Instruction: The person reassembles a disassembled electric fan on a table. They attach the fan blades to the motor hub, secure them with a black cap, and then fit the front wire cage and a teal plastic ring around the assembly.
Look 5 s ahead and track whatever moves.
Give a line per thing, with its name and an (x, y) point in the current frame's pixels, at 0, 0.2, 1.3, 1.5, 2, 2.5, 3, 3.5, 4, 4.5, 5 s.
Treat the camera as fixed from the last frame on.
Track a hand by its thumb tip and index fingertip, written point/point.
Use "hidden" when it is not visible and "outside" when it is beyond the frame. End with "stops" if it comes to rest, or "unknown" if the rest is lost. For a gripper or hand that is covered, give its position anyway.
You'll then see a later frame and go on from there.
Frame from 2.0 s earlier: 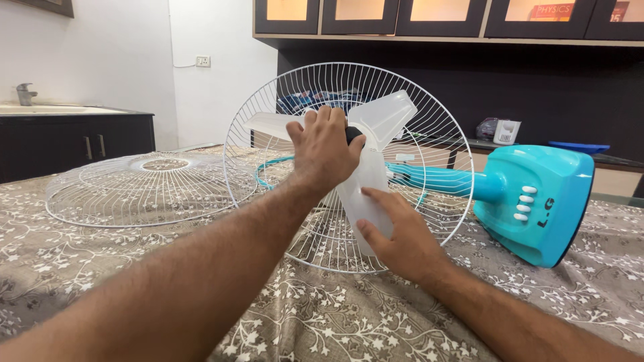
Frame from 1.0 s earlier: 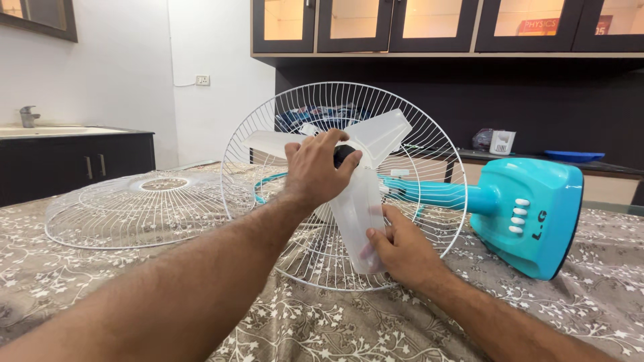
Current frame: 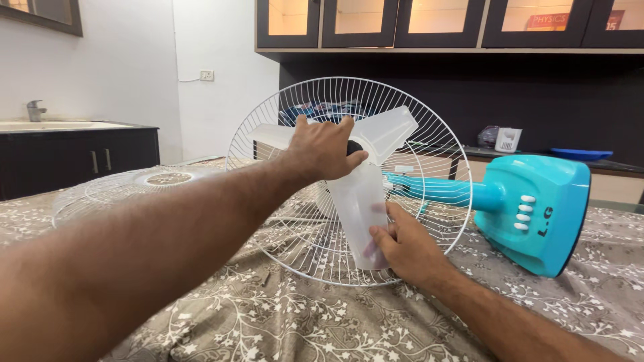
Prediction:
black blade cap: (353, 149) (352, 148) (355, 143) (349, 149) (353, 150) (329, 153) stops
translucent white fan blades: (359, 173) (358, 172) (359, 172) (352, 176) (355, 175) (342, 174) (337, 170) stops
left hand: (361, 156)/(342, 140) (363, 153)/(340, 151) (365, 141)/(341, 151) (359, 149)/(338, 137) (364, 149)/(337, 154) (253, 153)/(236, 160) (249, 196)/(241, 203) (240, 191)/(250, 201) (271, 211)/(275, 197) (238, 223)/(246, 223) (244, 196)/(247, 184)
right hand: (372, 230)/(370, 213) (373, 229)/(370, 212) (369, 230)/(370, 214) (368, 233)/(368, 218) (368, 232)/(369, 217) (361, 236)/(371, 209) (443, 192)/(471, 167) (466, 193)/(446, 202) (458, 188)/(419, 209) (457, 195)/(420, 211) (466, 185)/(424, 192)

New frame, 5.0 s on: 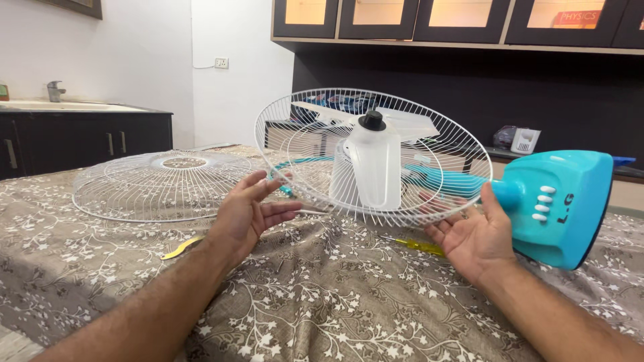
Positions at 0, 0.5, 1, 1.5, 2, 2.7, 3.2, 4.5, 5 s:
teal plastic ring: (302, 160) (302, 160) (302, 160) (302, 160) (302, 160) (302, 160) (302, 160) (304, 163) (292, 172)
left hand: (262, 181)/(265, 170) (278, 174)/(284, 188) (283, 197)/(282, 195) (278, 197)/(279, 187) (292, 194)/(289, 183) (267, 173)/(278, 193) (282, 191)/(277, 187) (249, 159)/(250, 164) (241, 187)/(244, 191)
right hand: (489, 182)/(443, 187) (511, 181)/(461, 195) (510, 192)/(474, 214) (491, 172)/(458, 178) (502, 182)/(464, 182) (466, 196)/(447, 211) (472, 203)/(456, 213) (479, 199)/(452, 215) (485, 197)/(455, 214)

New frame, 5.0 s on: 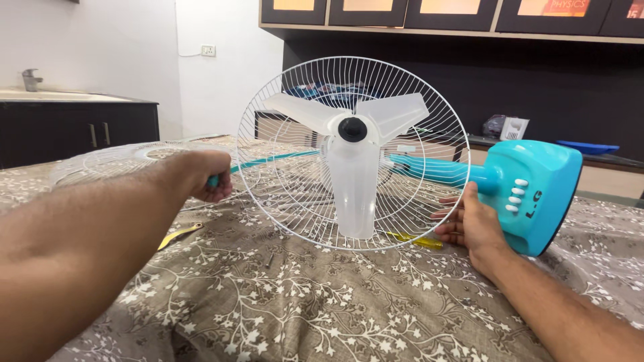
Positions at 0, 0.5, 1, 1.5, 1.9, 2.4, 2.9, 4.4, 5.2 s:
teal plastic ring: (270, 159) (240, 114) (246, 92) (247, 94) (378, 92) (511, 102) (431, 131) (528, 137) (489, 161)
teal fan with white rear wire cage: (392, 164) (390, 162) (389, 162) (392, 160) (411, 167) stops
left hand: (225, 177)/(228, 182) (229, 161)/(225, 172) (253, 168)/(233, 153) (250, 169)/(233, 148) (313, 188)/(326, 175) (292, 208)/(310, 221) (360, 225)/(368, 187) (473, 156)/(461, 195) (421, 178)/(406, 197)
right hand: (473, 185)/(443, 202) (467, 184)/(440, 200) (462, 186)/(439, 202) (460, 186)/(440, 202) (470, 173)/(477, 180) (506, 113)/(477, 121) (420, 153)/(402, 170) (481, 153)/(472, 156) (542, 178)/(565, 147)

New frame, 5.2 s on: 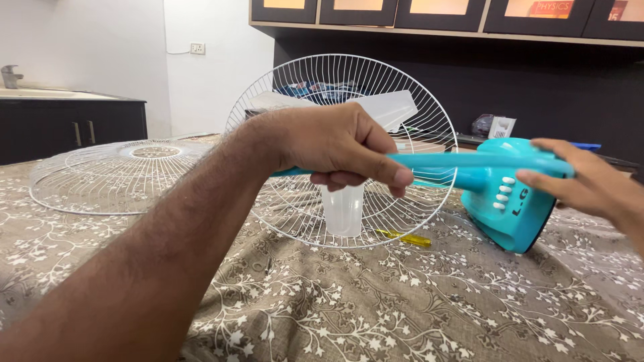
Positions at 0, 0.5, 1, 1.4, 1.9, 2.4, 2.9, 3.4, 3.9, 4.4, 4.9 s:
teal plastic ring: (473, 160) (306, 69) (281, 114) (222, 88) (186, 92) (195, 152) (203, 150) (230, 146) (244, 117) (276, 117) (337, 73)
left hand: (406, 176)/(391, 195) (326, 20)/(329, 65) outside/(226, 16) outside/(150, 23) (256, 118)/(259, 119) (309, 167)/(298, 132) (257, 118)/(275, 120) (314, 118)/(328, 117) (271, 92)/(287, 91) (257, 52)/(289, 64) (230, 147)/(222, 153)
right hand: (526, 177)/(547, 146) (568, 80)/(553, 89) (382, 92)/(387, 100) (305, 156)/(321, 163) (299, 153)/(315, 160) (316, 163)/(323, 137) (308, 179)/(316, 143) (336, 157)/(337, 159) (398, 187)/(400, 172) (449, 75)/(439, 81) (454, 131)/(459, 127)

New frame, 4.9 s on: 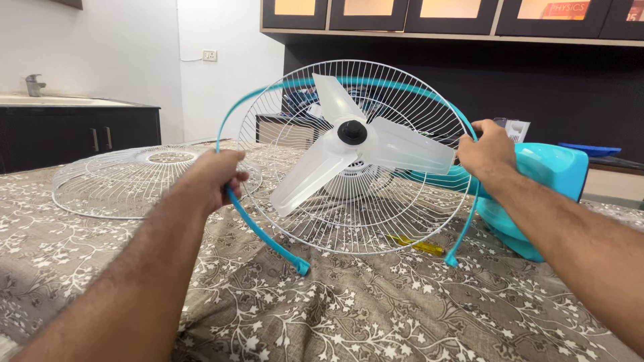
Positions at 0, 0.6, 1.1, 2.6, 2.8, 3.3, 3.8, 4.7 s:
teal plastic ring: (347, 80) (351, 94) (352, 72) (352, 59) stops
left hand: (242, 153)/(235, 159) (237, 156)/(226, 149) (240, 144)/(232, 147) (250, 128)/(243, 130) (250, 116)/(238, 138) (252, 106)/(248, 113) (255, 102)/(253, 105) (254, 97)/(254, 100)
right hand: (465, 137)/(471, 133) (463, 147)/(474, 150) (461, 144)/(466, 159) (468, 135)/(468, 139) (461, 128)/(467, 137) (458, 126)/(463, 131) (454, 116)/(457, 119) (454, 113)/(453, 118)

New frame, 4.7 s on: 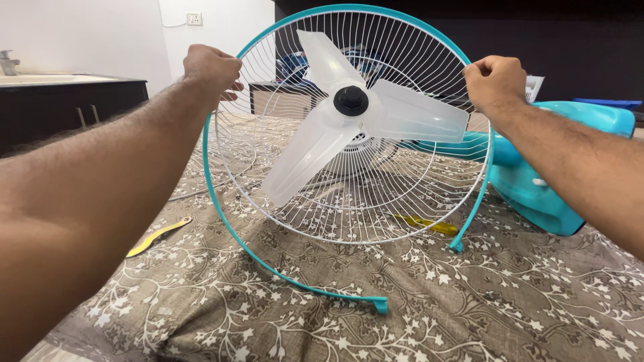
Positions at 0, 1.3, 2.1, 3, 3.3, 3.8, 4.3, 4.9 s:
left hand: (235, 64)/(236, 67) (235, 66)/(236, 70) (235, 67)/(236, 78) (228, 71)/(231, 71) (231, 69)/(234, 76) (228, 71)/(232, 76) (223, 99)/(223, 103) (218, 140)/(209, 153)
right hand: (470, 69)/(468, 75) (467, 68)/(466, 70) (469, 71)/(470, 75) (463, 63)/(463, 59) (461, 63)/(464, 65) (465, 72)/(463, 72) (477, 104)/(467, 104) (478, 139)/(476, 156)

